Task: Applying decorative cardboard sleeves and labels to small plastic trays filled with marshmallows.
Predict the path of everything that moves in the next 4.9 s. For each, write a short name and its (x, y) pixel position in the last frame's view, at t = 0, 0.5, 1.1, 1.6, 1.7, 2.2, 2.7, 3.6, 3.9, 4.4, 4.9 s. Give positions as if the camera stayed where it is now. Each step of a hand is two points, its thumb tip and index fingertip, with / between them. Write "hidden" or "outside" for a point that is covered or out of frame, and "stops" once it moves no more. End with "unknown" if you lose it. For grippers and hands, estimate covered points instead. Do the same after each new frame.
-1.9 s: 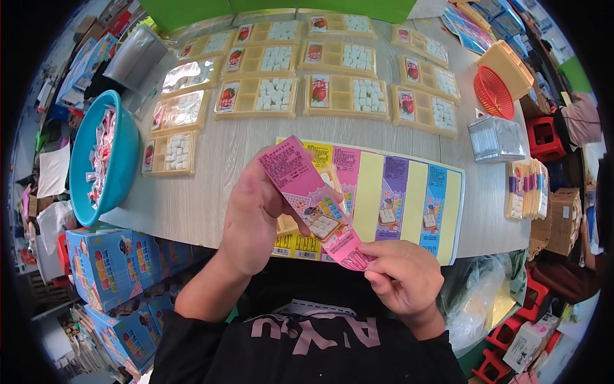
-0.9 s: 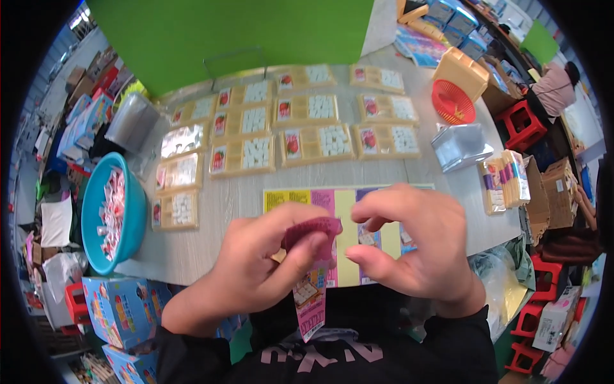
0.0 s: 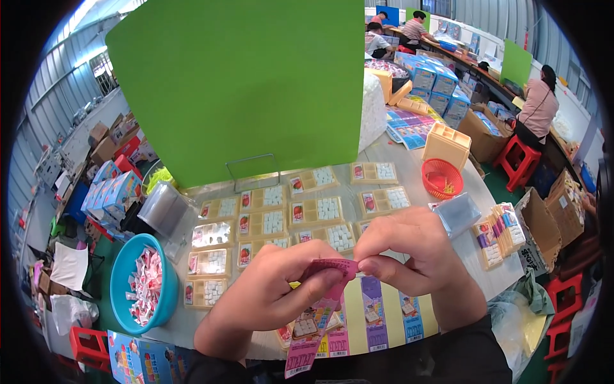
pink label strip: (309, 321) (305, 303) (316, 298) (311, 301) (311, 298) (309, 294) (313, 243) (304, 304) (300, 320) stops
left hand: (327, 273)/(341, 273) (319, 254)/(332, 253) (332, 254)/(338, 244) (316, 253)/(331, 250) (316, 250)/(328, 248) (313, 244)/(321, 243) (302, 221)/(302, 186) (287, 269)/(284, 249) (285, 287)/(282, 282) (285, 296)/(281, 293) (286, 295)/(282, 291)
right hand: (362, 261)/(363, 260) (364, 246)/(363, 240) (352, 243)/(354, 239) (379, 228)/(376, 224) (382, 223)/(373, 221) (376, 212)/(372, 210) (358, 263)/(356, 258) (353, 347)/(342, 352) (338, 358)/(328, 360) (326, 363)/(318, 364) (329, 364)/(319, 364)

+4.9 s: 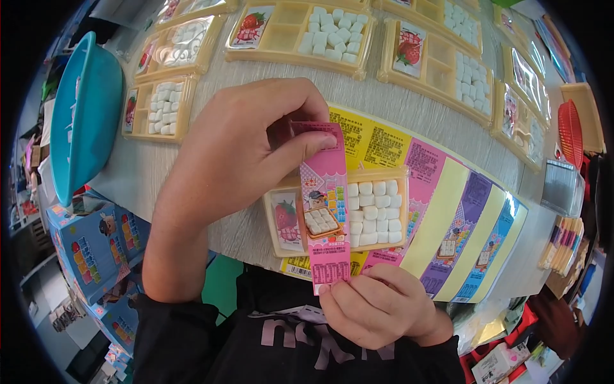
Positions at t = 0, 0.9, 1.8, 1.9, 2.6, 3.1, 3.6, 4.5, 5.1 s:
pink label strip: (324, 211) (325, 203) (335, 176) (335, 177) (339, 198) (329, 186) (340, 196) (436, 117) (459, 200)
yellow marshmallow tray: (337, 212) (337, 212) (337, 212) (337, 212) (351, 203) (339, 189) (350, 186) (426, 126) (429, 228)
left hand: (319, 140)/(314, 128) (325, 140)/(314, 125) (339, 146)/(335, 123) (341, 147)/(336, 122) (335, 141)/(333, 120) (326, 133)/(325, 115) (344, 109)/(354, 72) (386, 108)/(381, 35) (416, 218)/(429, 161)
right hand: (342, 296)/(329, 297) (344, 281)/(333, 277) (308, 276)/(328, 193) (306, 277)/(330, 189) (379, 241)/(388, 183) (371, 219)/(368, 183) (391, 228)/(393, 186) (436, 195)/(470, 151) (508, 166)/(525, 133)

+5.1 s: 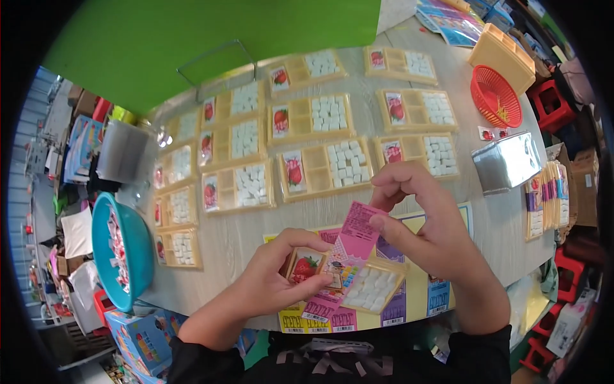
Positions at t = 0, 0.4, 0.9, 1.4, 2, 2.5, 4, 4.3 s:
pink label strip: (342, 262) (346, 291) (344, 289) (342, 283) (308, 254) (315, 245) (316, 247) (325, 263)
yellow marshmallow tray: (345, 281) (348, 299) (352, 289) (354, 283) (326, 248) (329, 241) (340, 236) (351, 256)
left hand: (329, 280)/(322, 245) (333, 314)/(327, 278) (332, 300)/(317, 267) (331, 291)/(310, 262) (296, 257)/(264, 226) (299, 245)/(268, 213) (307, 243)/(295, 224) (315, 251)/(303, 227)
right hand: (375, 220)/(379, 188) (361, 244)/(358, 231) (343, 274)/(336, 268) (344, 276)/(332, 274) (352, 285)/(323, 257) (347, 279)/(325, 259) (346, 256)/(340, 234) (342, 231)/(348, 222)

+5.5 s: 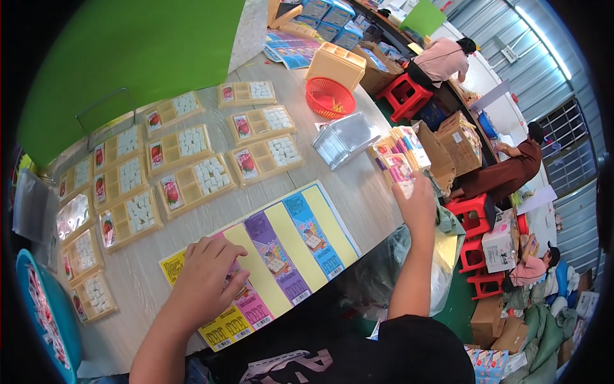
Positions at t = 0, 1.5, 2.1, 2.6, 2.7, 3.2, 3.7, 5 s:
yellow marshmallow tray: (267, 157) (275, 161) (295, 157) (279, 157) (275, 157) stops
yellow marshmallow tray: (93, 297) (93, 297) (93, 297) (93, 297) (92, 301) (127, 325) (119, 331) (281, 252)
sheet of colorful labels: (256, 264) (245, 279) (248, 275) (254, 272) stops
left hand: (244, 276)/(241, 258) (225, 265)/(227, 249) (230, 261)/(224, 244) (148, 305)/(126, 284) (126, 315)/(103, 298) (145, 343)/(127, 326) (136, 348)/(117, 332) (206, 244)/(198, 208)
right hand: (397, 187)/(414, 175) (293, 179)/(287, 156) (314, 176)/(308, 149) (295, 173)/(289, 150) (294, 174)/(286, 151) (290, 175)/(285, 154) (303, 229)/(295, 200) (244, 345)/(232, 335)

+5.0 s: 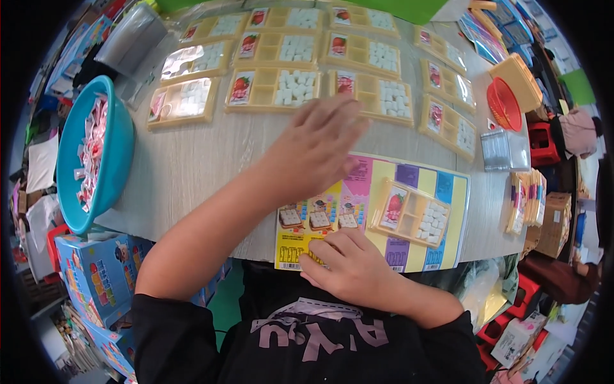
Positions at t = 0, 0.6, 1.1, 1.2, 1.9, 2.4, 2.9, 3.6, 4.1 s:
yellow label strip: (321, 213) (321, 213) (324, 215) (325, 214) (330, 209) (429, 188) (382, 209) (365, 222) (425, 204)
left hand: (346, 160)/(365, 121) (342, 156)/(364, 128) (339, 155)/(362, 129) (338, 152)/(361, 128) (314, 244)/(300, 185) (315, 244)/(293, 184) (326, 222)/(352, 161) (361, 157)/(367, 156) (446, 164)/(442, 156)
right hand: (312, 278)/(310, 263) (311, 276)/(313, 265) (321, 266)/(324, 256) (330, 264)/(333, 257) (340, 246)/(344, 237) (468, 223)/(471, 215) (375, 311)/(389, 313) (366, 308)/(380, 300) (395, 293)/(415, 277)

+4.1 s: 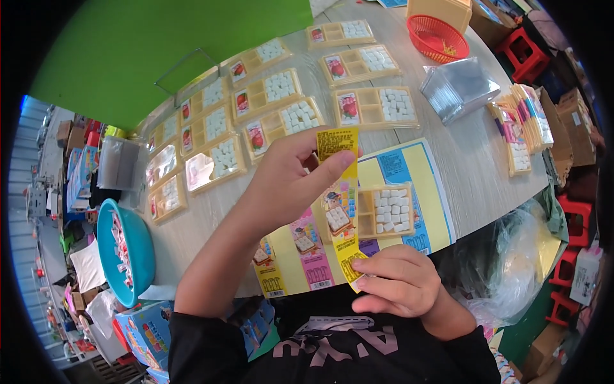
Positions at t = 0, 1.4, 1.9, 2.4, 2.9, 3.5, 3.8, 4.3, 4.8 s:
yellow marshmallow tray: (372, 212) (372, 212) (372, 212) (372, 212) (371, 214) (315, 179) (285, 157) (289, 179) (318, 230)
yellow label strip: (340, 209) (363, 215) (364, 216) (369, 214) (367, 209) (303, 173) (283, 144) (289, 169) (314, 218)
left hand: (350, 158)/(354, 149) (352, 175)/(363, 163) (353, 176)/(366, 164) (361, 178)/(371, 167) (360, 172)/(371, 159) (267, 125)/(260, 74) (234, 163)/(226, 130) (269, 173)/(248, 140) (298, 235)/(277, 183)
right hand: (353, 301)/(360, 283) (374, 279)/(364, 272) (374, 277)/(362, 268) (379, 275)/(380, 259) (395, 236)/(395, 208) (361, 207)/(349, 168) (332, 184)/(316, 148) (321, 202)/(314, 164) (319, 166)/(310, 148)

